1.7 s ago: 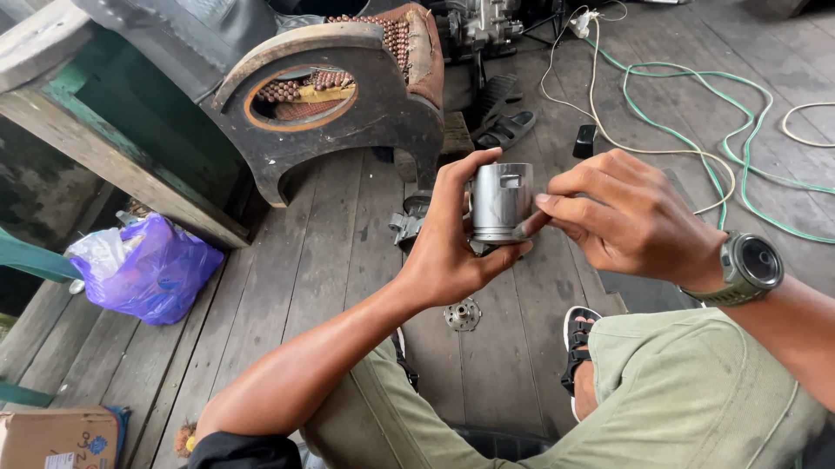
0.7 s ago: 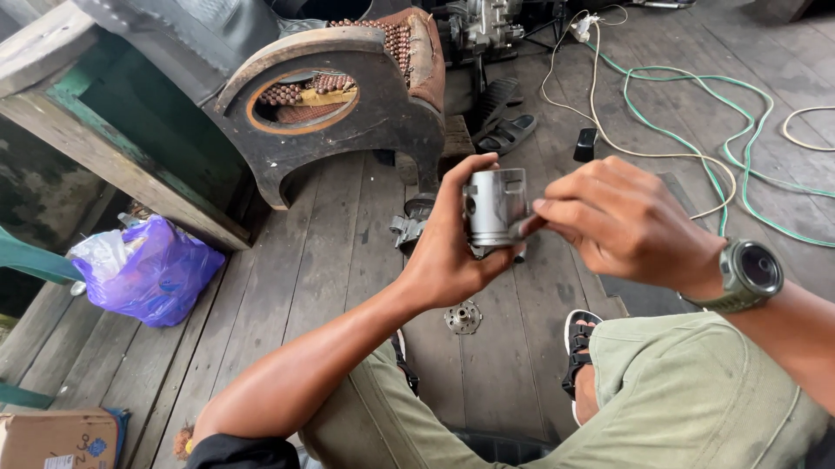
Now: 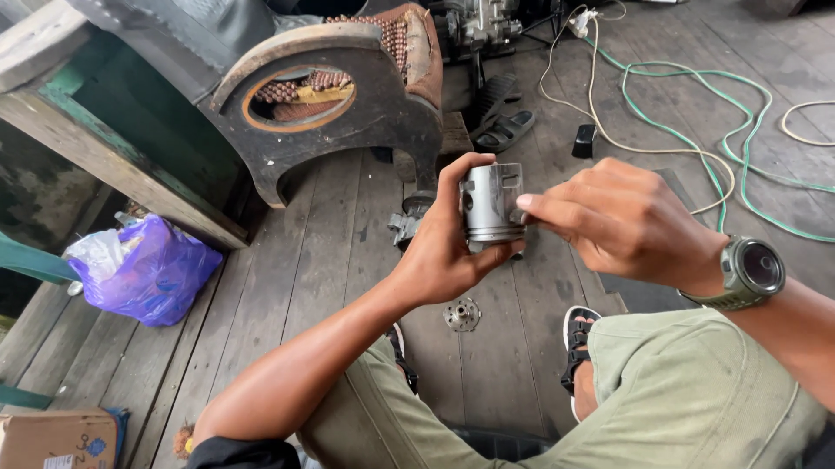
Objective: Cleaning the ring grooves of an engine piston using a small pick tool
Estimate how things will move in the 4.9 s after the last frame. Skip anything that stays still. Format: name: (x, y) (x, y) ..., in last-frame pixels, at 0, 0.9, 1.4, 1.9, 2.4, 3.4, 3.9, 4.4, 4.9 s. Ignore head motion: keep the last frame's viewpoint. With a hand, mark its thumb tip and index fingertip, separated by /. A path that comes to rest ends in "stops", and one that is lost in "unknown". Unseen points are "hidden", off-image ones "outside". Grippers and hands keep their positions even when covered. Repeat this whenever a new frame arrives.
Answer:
left hand: (519, 246)/(488, 162) (511, 242)/(478, 151) (521, 240)/(479, 164) (523, 243)/(482, 162) (524, 242)/(480, 171) (525, 242)/(480, 172) (520, 235)/(475, 167) (520, 234)/(478, 166) (517, 237)/(472, 155)
right hand: (565, 211)/(530, 205) (549, 208)/(515, 186) (543, 224)/(514, 205) (547, 203)/(547, 187) (538, 223)/(534, 213) (540, 222)/(535, 214) (542, 214)/(538, 205) (538, 225)/(534, 215) (541, 219)/(536, 211)

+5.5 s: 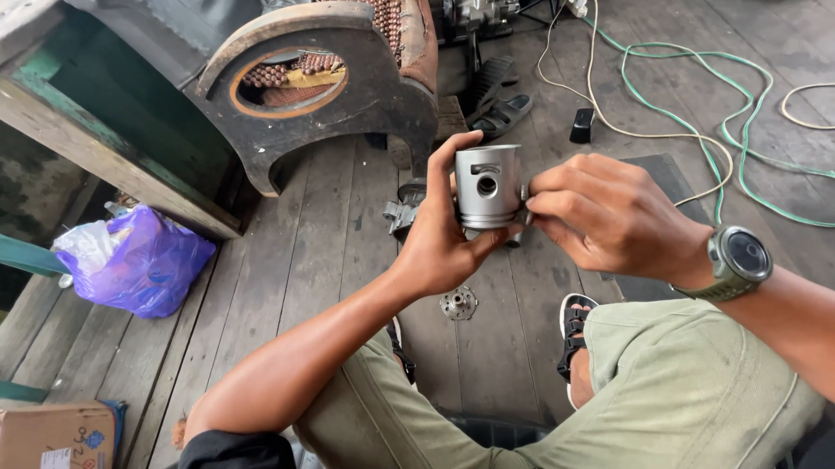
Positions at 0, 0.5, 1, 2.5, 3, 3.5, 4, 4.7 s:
silver engine piston: (488, 186) (486, 184) (489, 191) (491, 191) (491, 194) (494, 198) stops
red-handled pick tool: hidden hidden (553, 204) (558, 196) (555, 185) (557, 203) (560, 210) (563, 216)
left hand: (515, 230)/(476, 139) (517, 228)/(475, 139) (515, 226)/(478, 140) (524, 231)/(480, 143) (523, 234)/(485, 139) (525, 236)/(491, 142) (525, 234)/(494, 145) (522, 237)/(497, 149)
right hand: (537, 215)/(535, 206) (534, 217)/(530, 203) (532, 223)/(525, 215) (541, 215)/(528, 206) (543, 200)/(534, 192) (542, 220)/(527, 208) (542, 227)/(525, 214) (539, 235)/(518, 222)

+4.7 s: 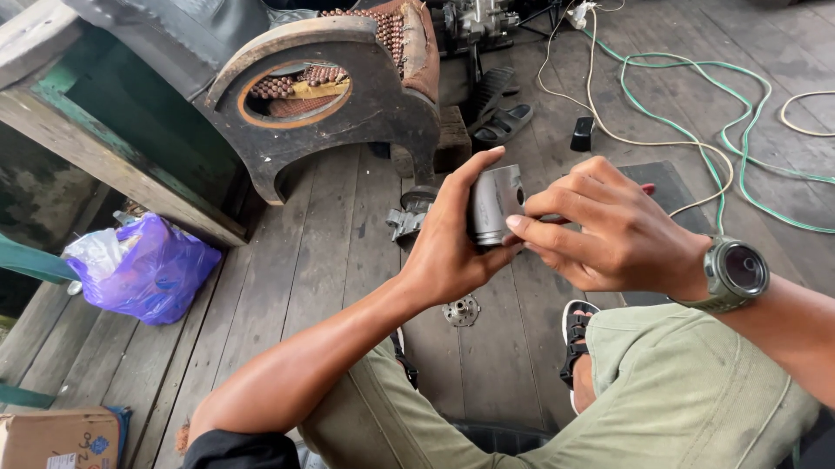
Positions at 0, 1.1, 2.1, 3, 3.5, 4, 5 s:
silver engine piston: (497, 203) (488, 199) (487, 194) (489, 192) (489, 193) (484, 192) (491, 191)
red-handled pick tool: (558, 218) (556, 201) (554, 189) (564, 184) (578, 189) (591, 183) (591, 184)
left hand: (519, 239)/(494, 154) (514, 232)/(472, 148) (511, 233)/(474, 139) (513, 231)/(480, 137) (516, 232)/(480, 137) (518, 231)/(467, 132) (519, 233)/(487, 145)
right hand: (536, 237)/(514, 224) (536, 221)/(515, 211) (542, 208)/(520, 198) (552, 200)/(523, 194) (551, 214)/(522, 201) (552, 206)/(524, 195) (549, 214)/(520, 198)

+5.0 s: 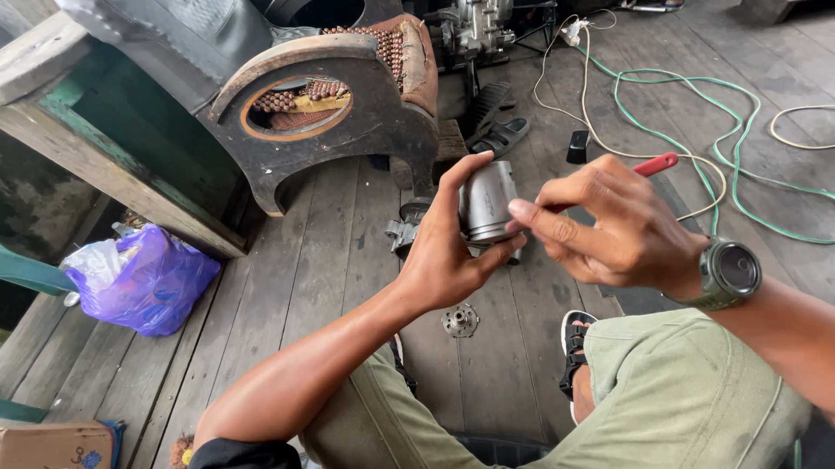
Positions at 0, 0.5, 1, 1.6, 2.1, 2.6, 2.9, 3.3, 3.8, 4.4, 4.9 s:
left hand: (516, 243)/(485, 158) (520, 243)/(491, 162) (519, 246)/(498, 166) (521, 244)/(495, 165) (521, 245)/(496, 164) (522, 247)/(497, 166) (516, 238)/(486, 153) (515, 242)/(469, 149) (520, 247)/(493, 165) (520, 242)/(482, 159) (521, 241)/(474, 166)
right hand: (545, 224)/(517, 208) (543, 232)/(510, 219) (538, 238)/(508, 228) (542, 233)/(513, 219) (545, 231)/(513, 219) (541, 235)/(510, 229) (551, 216)/(522, 207) (548, 214)/(522, 203) (537, 233)/(508, 226) (545, 222)/(514, 210) (540, 223)/(510, 213)

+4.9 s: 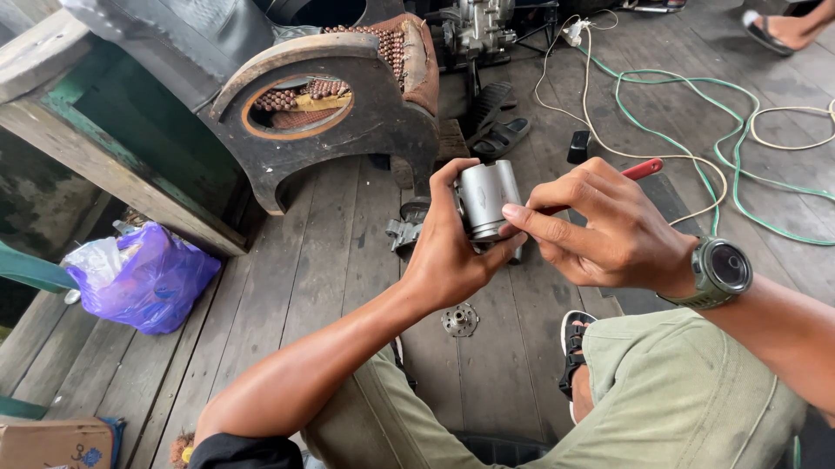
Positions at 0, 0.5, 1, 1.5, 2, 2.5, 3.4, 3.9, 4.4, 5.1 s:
red-handled pick tool: (577, 201) (575, 201) (572, 203) (571, 201) (570, 206) (573, 205) (558, 194) (557, 188) (549, 198) (541, 207)
left hand: (521, 240)/(474, 166) (518, 240)/(484, 160) (519, 245)/(494, 157) (518, 238)/(459, 162) (512, 235)/(475, 152) (518, 238)/(487, 150) (514, 235)/(458, 157) (500, 219)/(470, 149) (490, 231)/(479, 145) (497, 229)/(470, 147)
right hand: (539, 223)/(510, 213) (544, 222)/(509, 213) (539, 227)/(502, 220) (546, 217)/(513, 209) (539, 227)/(509, 216) (540, 225)/(510, 214) (542, 204)/(528, 191) (547, 195)/(533, 186) (550, 200)/(533, 196) (547, 207)/(532, 197)

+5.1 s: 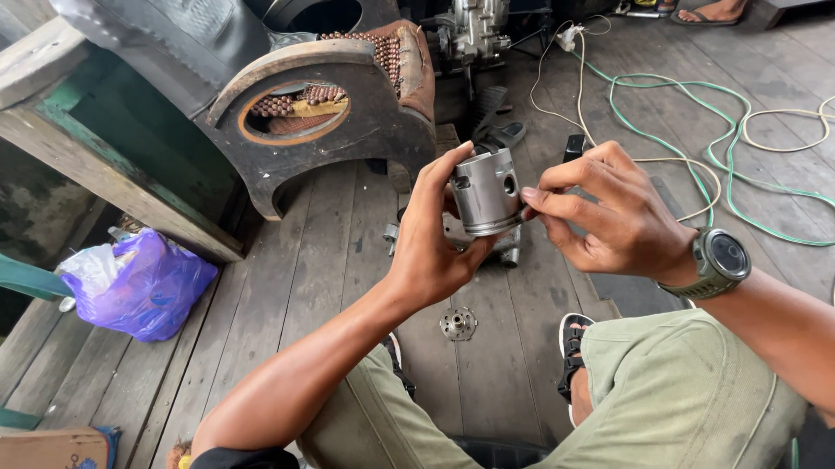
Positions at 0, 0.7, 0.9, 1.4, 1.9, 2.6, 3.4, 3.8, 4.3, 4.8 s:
red-handled pick tool: (538, 208) (535, 207) (534, 207) (533, 209) (534, 209) (532, 209) (531, 208) (532, 208) (551, 197) (549, 200)
left hand: (494, 231)/(467, 149) (485, 237)/(472, 150) (486, 235)/(474, 148) (491, 235)/(468, 163) (484, 233)/(475, 156) (477, 237)/(475, 147) (489, 220)/(471, 155) (489, 226)/(478, 155) (500, 226)/(485, 155) (488, 235)/(475, 147)

